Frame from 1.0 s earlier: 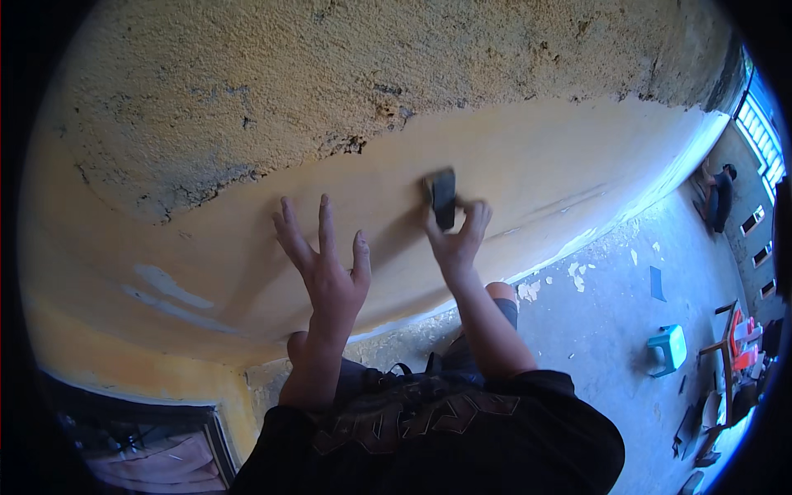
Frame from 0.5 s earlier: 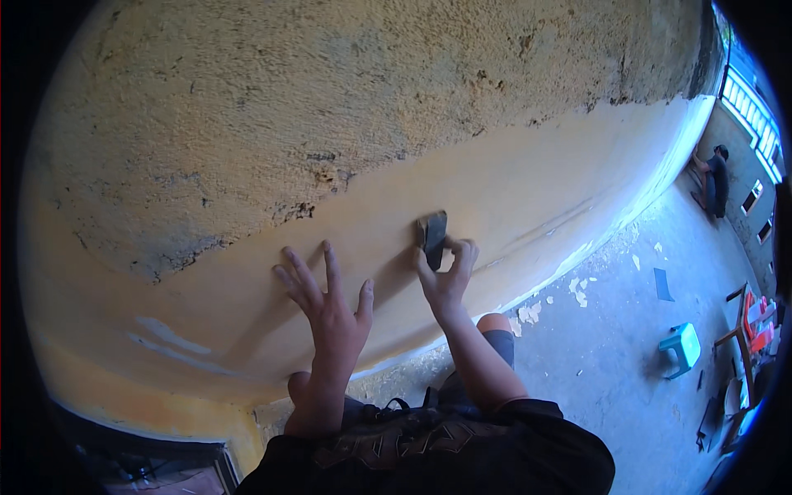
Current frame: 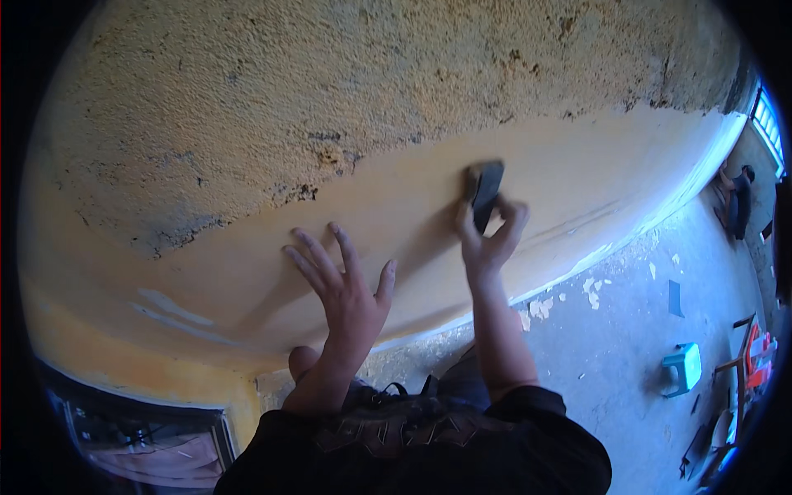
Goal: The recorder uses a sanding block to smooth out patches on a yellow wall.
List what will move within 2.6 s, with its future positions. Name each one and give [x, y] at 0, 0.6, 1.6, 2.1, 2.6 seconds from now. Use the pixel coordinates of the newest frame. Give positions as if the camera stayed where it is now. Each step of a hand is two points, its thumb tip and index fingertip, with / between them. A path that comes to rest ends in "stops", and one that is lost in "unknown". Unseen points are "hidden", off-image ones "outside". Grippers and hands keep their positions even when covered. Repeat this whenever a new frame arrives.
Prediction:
dark sanding block: [485, 192] [508, 198] [530, 155] [517, 183] [516, 179]
left hand: [386, 267]/[339, 225] [386, 275]/[349, 231] [390, 286]/[359, 240] [393, 295]/[369, 247] [391, 300]/[372, 255]
right hand: [463, 207]/[494, 198] [488, 213]/[514, 203] [507, 176]/[542, 161] [498, 199]/[529, 186] [496, 196]/[528, 184]

